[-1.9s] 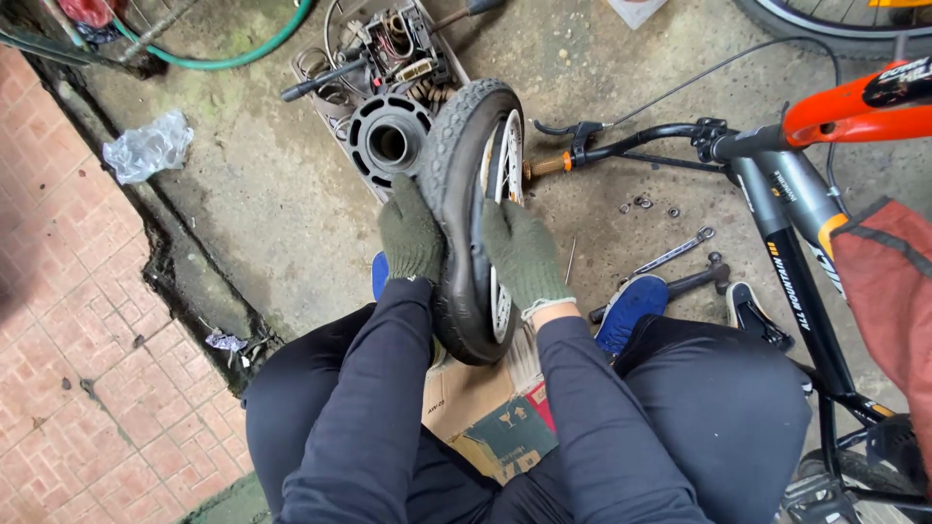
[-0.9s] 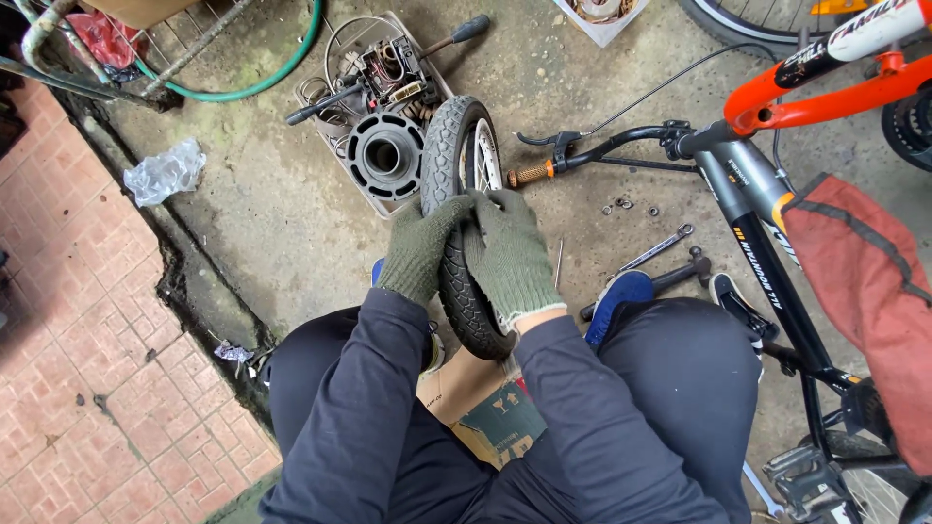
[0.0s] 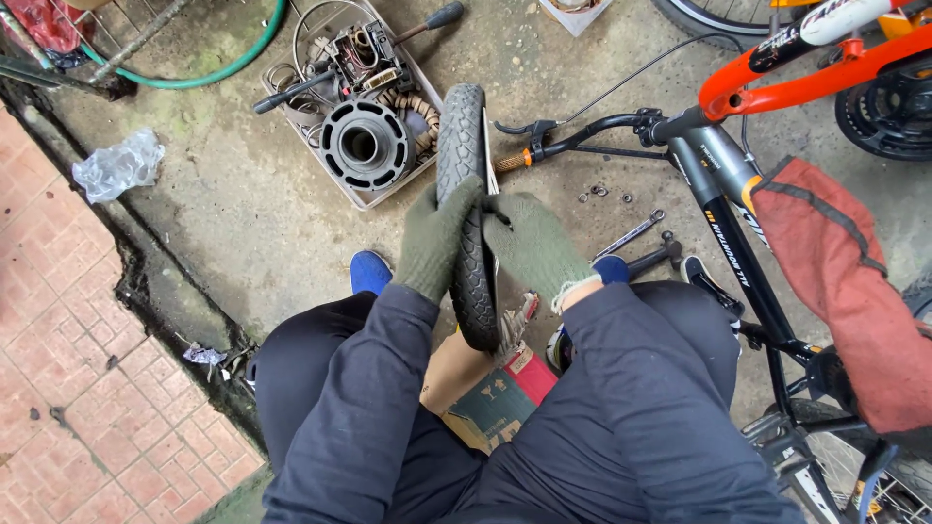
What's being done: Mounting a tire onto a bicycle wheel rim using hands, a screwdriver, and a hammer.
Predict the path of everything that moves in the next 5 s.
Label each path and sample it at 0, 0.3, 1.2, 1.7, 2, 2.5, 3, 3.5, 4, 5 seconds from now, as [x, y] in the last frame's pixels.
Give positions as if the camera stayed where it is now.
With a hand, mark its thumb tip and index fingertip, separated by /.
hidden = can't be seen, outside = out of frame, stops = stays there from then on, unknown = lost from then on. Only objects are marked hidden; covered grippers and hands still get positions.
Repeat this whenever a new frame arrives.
small bicycle wheel with white rim and black tire: [469, 215] [459, 221] [453, 219] [458, 218] [468, 216] [487, 206] [504, 233] [506, 253] [513, 259] [523, 280]
left hand: [489, 186]/[456, 184] [470, 195]/[446, 191] [439, 210]/[401, 218] [416, 207]/[409, 209] [460, 204]/[438, 198] [506, 200]/[493, 206] [458, 269]/[394, 255] [489, 329]/[487, 299] [478, 330]/[484, 298] [506, 346]/[497, 335]
right hand: [479, 225]/[484, 206] [474, 287]/[478, 251] [431, 267]/[432, 235] [461, 275]/[457, 260] [461, 302]/[464, 291] [472, 313]/[490, 281] [528, 325]/[528, 293] [537, 332]/[531, 307] [539, 341]/[533, 320] [560, 349]/[557, 324]

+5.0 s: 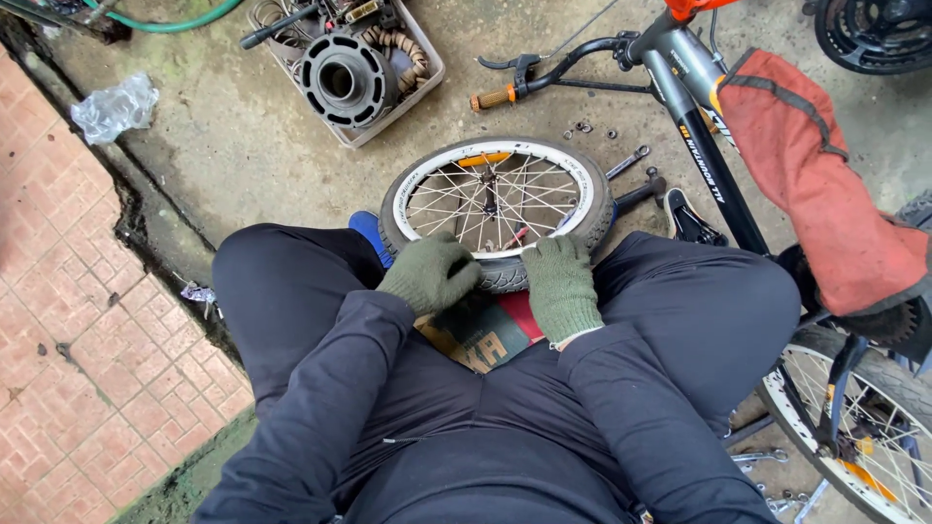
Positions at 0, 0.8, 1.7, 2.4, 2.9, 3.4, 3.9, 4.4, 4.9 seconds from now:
small bicycle wheel with white rim and black tire: [497, 211] [503, 210] [509, 207] [508, 203] [502, 202] [516, 204] [516, 203] [489, 196] [451, 192]
left hand: [476, 270]/[468, 261] [488, 273]/[498, 257] [478, 266]/[494, 252] [483, 250]/[495, 222] [478, 230]/[485, 221] [503, 247]/[505, 249] [498, 254]/[512, 246] [440, 211]/[408, 232] [409, 217]/[378, 210]
right hand: [536, 285]/[532, 260] [538, 290]/[531, 263] [529, 284]/[530, 260] [548, 274]/[537, 243] [541, 282]/[527, 231] [522, 260]/[541, 239] [516, 273]/[534, 268] [483, 284]/[493, 257] [614, 226]/[613, 229]

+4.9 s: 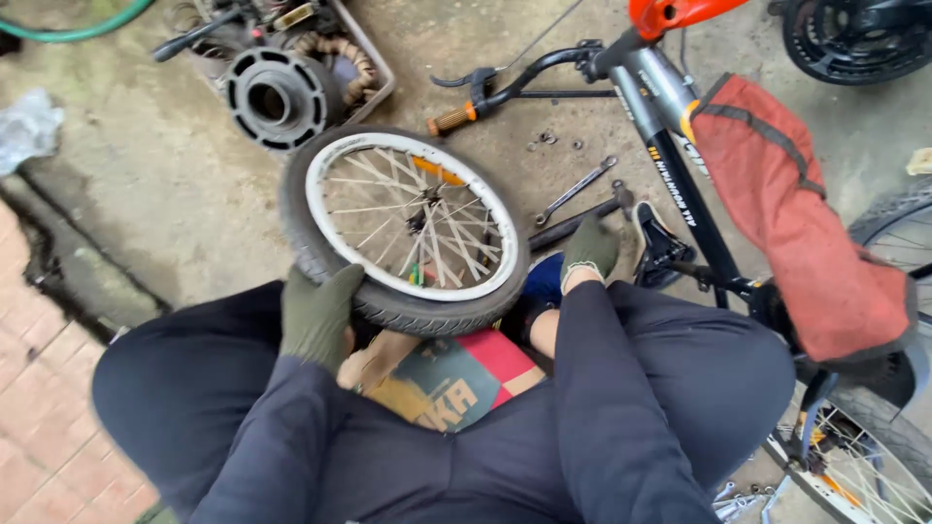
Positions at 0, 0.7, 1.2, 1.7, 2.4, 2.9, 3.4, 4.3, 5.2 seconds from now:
small bicycle wheel with white rim and black tire: [405, 230] [401, 211] [399, 210] [385, 206] [458, 130] [453, 124] [443, 131] [466, 137] [458, 140]
ball-peen hammer with dark handle: [580, 221] [580, 221] [587, 212] [517, 242] [486, 239] [478, 240] [477, 224] [458, 250] [476, 248]
silver offset ring wrench: [575, 191] [584, 172] [594, 193] stops
left hand: [360, 266]/[325, 257] [369, 241]/[314, 249] [374, 224]/[320, 244] [362, 194]/[324, 214] [411, 190]/[385, 116] [393, 158]/[362, 96] [375, 174]/[348, 109] [382, 182]/[373, 101] [375, 188]/[360, 92]
right hand: [584, 239]/[584, 243] [657, 199]/[667, 185] [588, 243]/[597, 227] [492, 273]/[501, 259] [486, 266]/[493, 259] [476, 253]/[476, 258] [465, 236]/[472, 238] [446, 269]/[446, 263] [466, 260]/[464, 263]

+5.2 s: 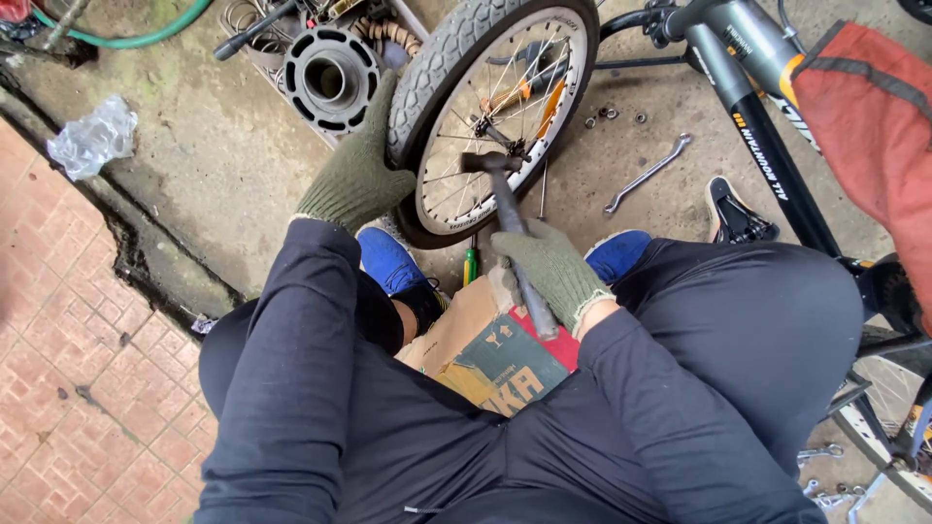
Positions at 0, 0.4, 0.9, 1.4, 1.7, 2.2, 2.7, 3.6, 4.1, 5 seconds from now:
small bicycle wheel with white rim and black tire: [492, 116] [503, 118] [514, 116] [504, 124] [505, 113] [506, 105] [508, 103] [486, 113] [497, 118] [497, 119]
ball-peen hammer with dark handle: [514, 230] [543, 240] [500, 246] [569, 227] [612, 240] [612, 252] [612, 263] stops
left hand: [409, 172]/[390, 73] [408, 168]/[408, 69] [408, 171]/[416, 72] [419, 188]/[404, 82] [412, 161]/[392, 70] [437, 156]/[417, 47] [450, 179]/[425, 95] [462, 174]/[421, 145] [495, 182]/[447, 136] [508, 190]/[467, 162]
right hand: [502, 242]/[501, 246] [525, 258]/[527, 260] [491, 264]/[488, 258] [565, 242]/[564, 261] [605, 252]/[603, 259] [593, 217]/[626, 204] [450, 213]/[458, 173] [471, 205]/[479, 184] [491, 252]/[493, 235] [455, 239]/[487, 208]

